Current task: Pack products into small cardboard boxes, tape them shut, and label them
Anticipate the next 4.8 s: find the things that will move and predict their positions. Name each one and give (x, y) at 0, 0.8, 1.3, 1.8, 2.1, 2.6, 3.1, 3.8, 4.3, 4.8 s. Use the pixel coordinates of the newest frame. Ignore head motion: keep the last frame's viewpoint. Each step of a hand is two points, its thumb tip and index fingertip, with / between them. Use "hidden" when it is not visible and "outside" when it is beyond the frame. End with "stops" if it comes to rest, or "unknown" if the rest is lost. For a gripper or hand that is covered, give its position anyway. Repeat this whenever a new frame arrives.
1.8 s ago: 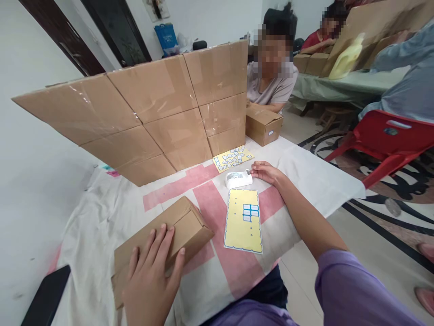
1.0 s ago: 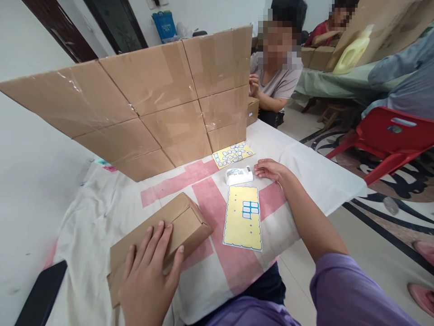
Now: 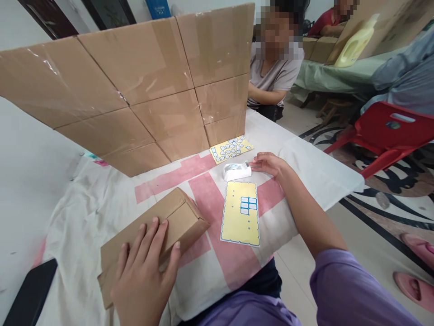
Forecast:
small cardboard box: (153, 239) (153, 238) (154, 236) (156, 235) (158, 231) (147, 245) (151, 243) stops
strip of clear tape: hidden hidden (252, 169) (253, 169) (236, 175) (124, 240) (131, 248) (123, 248) (138, 240) (140, 240)
left hand: (174, 242)/(166, 219) (174, 241)/(165, 218) (174, 238)/(165, 216) (174, 239)/(165, 216) (171, 240)/(165, 219) (166, 251)/(156, 243) (156, 256)/(134, 235) (157, 256)/(118, 239) (155, 262)/(145, 240) (154, 262)/(145, 241)
right hand: (251, 160)/(261, 158) (249, 167)/(260, 162) (247, 168)/(258, 163) (250, 166)/(262, 162) (235, 170)/(251, 164) (129, 241)/(129, 227) (132, 243)/(137, 224) (129, 242)/(121, 231) (136, 243)/(130, 229) (138, 237)/(132, 232)

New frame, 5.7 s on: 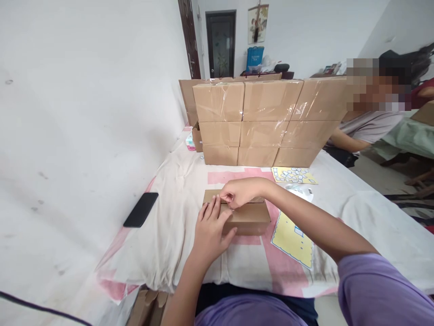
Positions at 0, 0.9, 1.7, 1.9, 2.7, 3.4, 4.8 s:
small cardboard box: (236, 211) (236, 211) (236, 210) (237, 210) (236, 209) (236, 208) (235, 197)
strip of clear tape: (230, 206) (232, 205) (233, 205) (233, 204) (232, 203) (234, 200) (239, 190)
left hand: (233, 227)/(232, 211) (228, 227)/(233, 215) (229, 226)/(233, 215) (229, 227)/(233, 215) (229, 226)/(233, 215) (231, 223)/(235, 214) (233, 211)/(234, 204)
right hand: (235, 208)/(235, 200) (234, 197)/(232, 199) (237, 195)/(230, 196) (237, 194)/(229, 195) (230, 196)/(231, 196) (231, 192)/(240, 187) (295, 177)/(298, 178)

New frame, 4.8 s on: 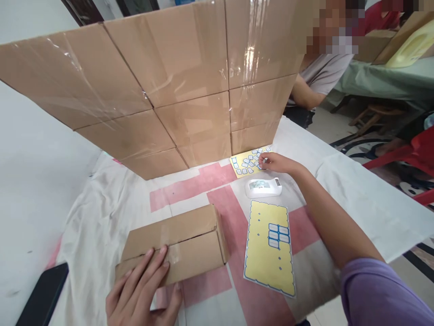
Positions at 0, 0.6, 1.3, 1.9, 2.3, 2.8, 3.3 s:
small cardboard box: (173, 246) (172, 243) (172, 242) stops
small blue-bordered label: (264, 161) (223, 218) (224, 236) (223, 235) (222, 235) (222, 230) (224, 230)
left hand: (172, 276)/(168, 267) (168, 274)/(163, 267) (169, 272)/(162, 264) (169, 272)/(162, 263) (170, 272)/(163, 262) (174, 269)/(167, 258) (174, 269)/(168, 258)
right hand: (258, 167)/(262, 165) (221, 218)/(224, 218) (221, 236)/(225, 232) (220, 235)/(225, 232) (221, 235)/(230, 236) (223, 229)/(227, 236) (226, 245)/(220, 225)

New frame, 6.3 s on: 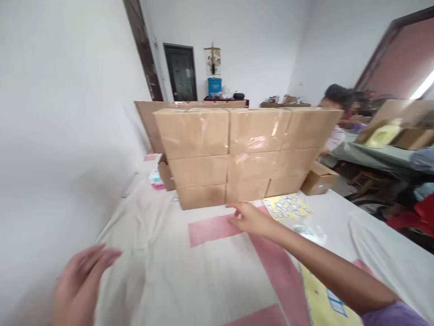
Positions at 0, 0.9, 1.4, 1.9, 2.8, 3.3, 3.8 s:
small cardboard box: (166, 174) (155, 166) (175, 253) (294, 312) outside outside outside
pink and teal wet wipes pack: (157, 178) (143, 183) (119, 313) hidden outside (294, 266) (290, 295)
right hand: (229, 219)/(226, 207) (143, 177)/(143, 180) outside/(172, 324) outside outside outside/(326, 235) outside/(307, 253)

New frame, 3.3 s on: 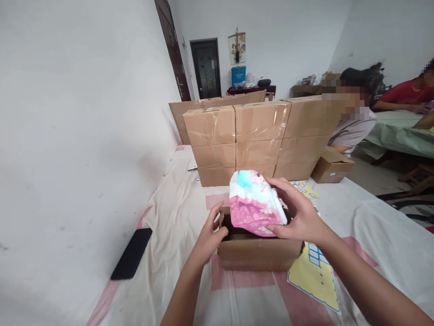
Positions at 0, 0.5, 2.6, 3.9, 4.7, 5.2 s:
small cardboard box: (260, 241) (261, 255) (265, 250) (268, 253) (265, 250) (264, 249)
pink and teal wet wipes pack: (256, 204) (250, 215) (247, 253) hidden hidden hidden
left hand: (228, 228)/(223, 202) (222, 234)/(218, 212) (225, 254)/(223, 233) (232, 251)/(241, 237) (278, 267)/(269, 237) (276, 267)/(271, 237)
right hand: (265, 222)/(264, 180) (260, 234)/(256, 190) (258, 267)/(247, 247) (301, 247)/(290, 235) (307, 208)/(306, 208) (303, 208)/(306, 209)

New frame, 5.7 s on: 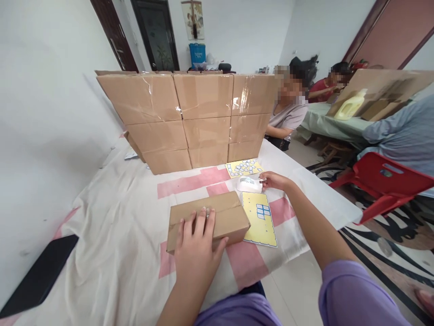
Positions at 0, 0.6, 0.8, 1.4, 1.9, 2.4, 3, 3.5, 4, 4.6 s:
strip of clear tape: hidden hidden hidden (263, 185) (260, 186) (251, 185) (202, 218) (198, 214) (197, 218) (202, 210)
left hand: (221, 235)/(214, 210) (219, 234)/(213, 211) (220, 234)/(213, 211) (222, 233)/(214, 209) (222, 234)/(213, 209) (220, 234)/(212, 211) (204, 237)/(197, 210) (202, 234)/(196, 217) (197, 225)/(202, 225) (197, 225)/(199, 218)
right hand: (260, 180)/(263, 179) (265, 179)/(268, 181) (264, 179)/(266, 180) (260, 182)/(265, 183) (258, 185)/(267, 182) (253, 189)/(265, 181) (210, 216)/(211, 212) (211, 211)/(210, 208) (205, 217)/(211, 214) (211, 202)/(214, 207)

